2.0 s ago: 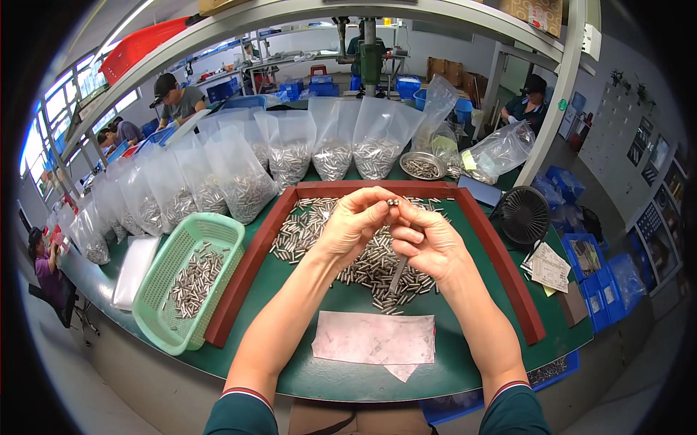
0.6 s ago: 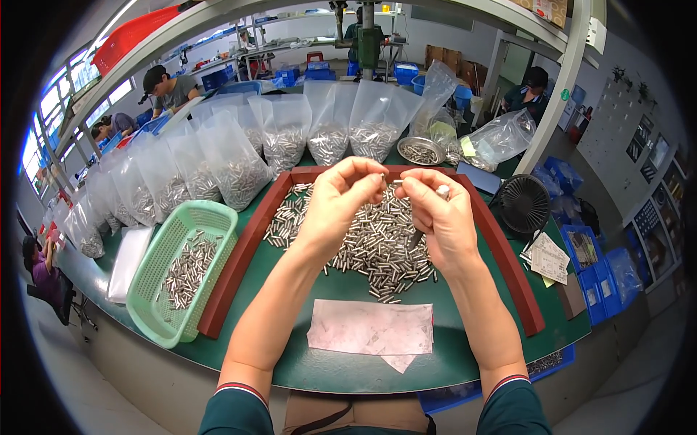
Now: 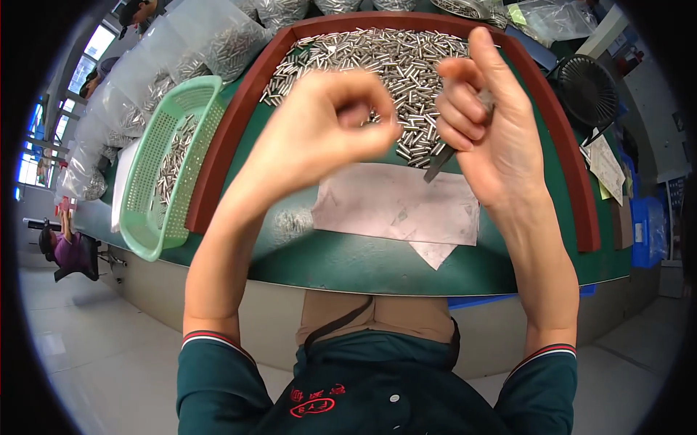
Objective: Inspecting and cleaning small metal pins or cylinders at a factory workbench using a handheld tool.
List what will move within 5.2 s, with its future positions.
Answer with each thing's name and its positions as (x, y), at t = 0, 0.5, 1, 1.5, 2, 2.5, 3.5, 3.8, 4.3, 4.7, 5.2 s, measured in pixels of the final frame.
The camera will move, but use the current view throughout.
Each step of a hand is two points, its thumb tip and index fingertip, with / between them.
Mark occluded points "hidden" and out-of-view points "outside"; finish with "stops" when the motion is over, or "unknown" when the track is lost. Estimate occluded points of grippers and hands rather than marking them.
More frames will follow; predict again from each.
metal scraper tool with wrapped handle: (446, 153) (419, 185) (411, 182) (411, 181) (408, 180) (411, 179) (407, 183) (400, 181) (432, 151) (426, 130) (435, 142)
small steel pin: (396, 71) (377, 194) (376, 194) (377, 194) (377, 195) (376, 193) (378, 194) (377, 195) (378, 170) (376, 114) (387, 122)
left hand: (383, 124)/(378, 118) (369, 197)/(363, 193) (365, 197)/(359, 195) (366, 198)/(359, 195) (367, 198)/(360, 197) (365, 198)/(358, 197) (368, 198)/(359, 197) (367, 200)/(358, 200) (370, 173)/(363, 171) (362, 112)/(371, 108) (372, 124)/(377, 121)
right hand: (473, 37)/(442, 76) (467, 104)/(448, 167) (456, 108)/(438, 159) (460, 106)/(444, 158) (451, 111)/(435, 165) (466, 108)/(450, 162) (458, 116)/(446, 169) (452, 125)/(434, 181) (452, 87)/(449, 134) (375, 125)/(368, 102) (383, 136)/(381, 114)

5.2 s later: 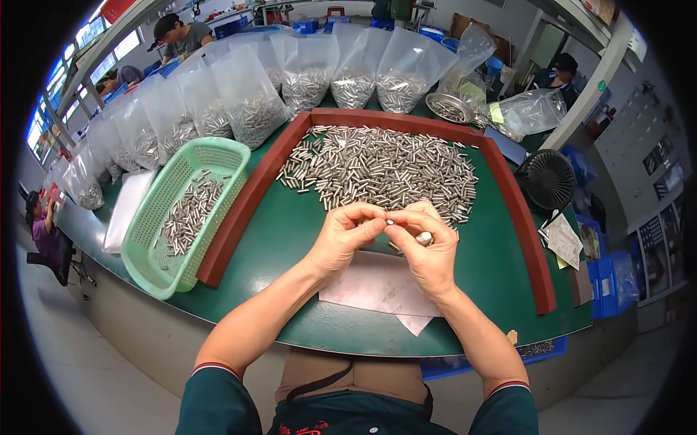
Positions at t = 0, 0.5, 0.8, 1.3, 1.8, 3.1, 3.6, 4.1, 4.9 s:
small steel pin: (389, 222) (393, 223) (396, 224) (400, 226) (394, 229) (387, 233) stops
left hand: (378, 222)/(381, 219) (383, 227)/(387, 234) (379, 228)/(385, 236) (361, 239)/(379, 220) (378, 244)/(385, 223) (381, 239)/(385, 235) (381, 240)/(384, 237) (381, 240)/(384, 238) (381, 243)/(384, 245)
right hand: (385, 232)/(386, 216) (388, 233)/(388, 221) (385, 237)/(385, 223) (399, 230)/(401, 221) (398, 232)/(395, 223) (396, 235)/(390, 226) stops

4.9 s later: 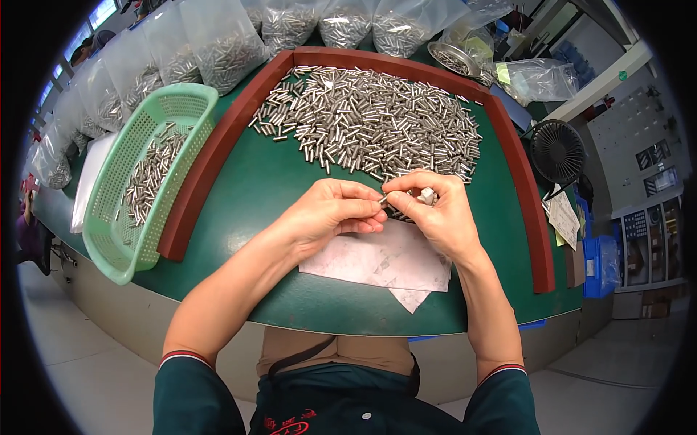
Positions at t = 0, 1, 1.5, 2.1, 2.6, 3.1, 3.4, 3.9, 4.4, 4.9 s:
metal scraper tool with wrapped handle: (426, 196) (414, 184) (408, 181) (412, 185) (418, 196) (420, 206) stops
left hand: (375, 204)/(379, 206) (365, 205)/(371, 204) (366, 204)/(369, 203) (365, 203)/(370, 201) (370, 203)/(374, 198) (364, 202)/(368, 196) (362, 204)/(366, 195) (363, 209)/(367, 199) stops
right hand: (390, 198)/(385, 188) (385, 197)/(380, 191) (382, 196)/(377, 191) (384, 199)/(378, 192) (390, 197)/(384, 189) (390, 207)/(383, 196) (389, 210)/(386, 199) stops

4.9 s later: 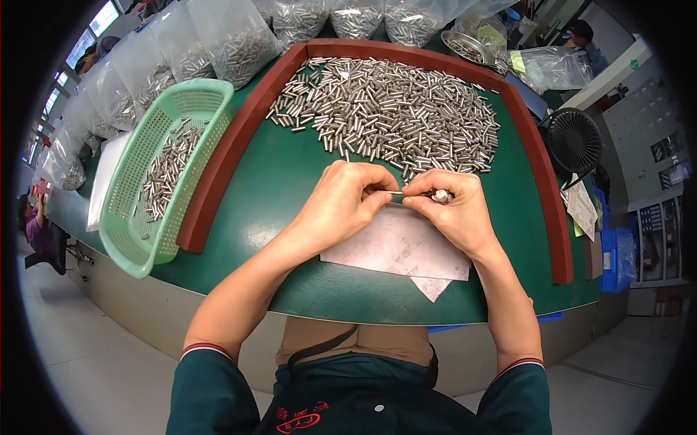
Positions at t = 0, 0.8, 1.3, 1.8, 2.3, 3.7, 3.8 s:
metal scraper tool with wrapped handle: (439, 196) (431, 201) (491, 182) (482, 187) (482, 186) (455, 214) (455, 215)
small steel pin: (394, 192) (395, 186) (393, 183) (389, 183) (380, 178) hidden hidden
small steel pin: hidden (390, 183) (388, 180) (384, 175) (371, 172) hidden hidden
left hand: (384, 196)/(387, 189) (389, 175)/(399, 180) (386, 172)/(399, 175) (383, 174)/(393, 176) (368, 162)/(384, 170) (408, 213)/(404, 207) (411, 213)/(407, 207)
right hand: (407, 202)/(406, 191) (401, 198)/(406, 185) (469, 156)/(459, 159) (488, 153)/(466, 165) (493, 156)/(468, 174) (478, 146)/(473, 189) (479, 145)/(474, 189)

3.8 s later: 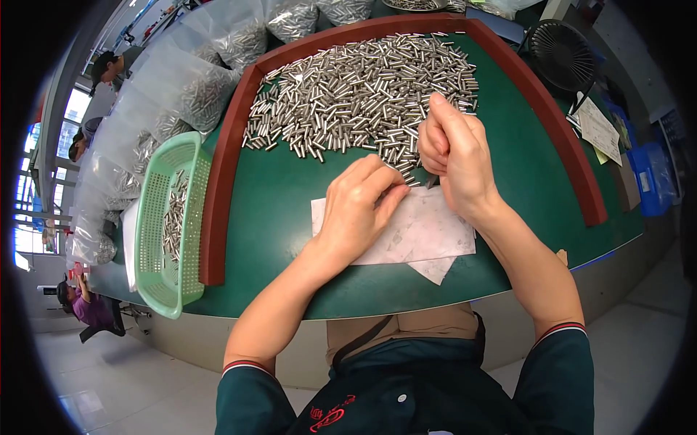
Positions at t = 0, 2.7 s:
left hand: (398, 190)/(391, 186) (342, 155)/(361, 162)

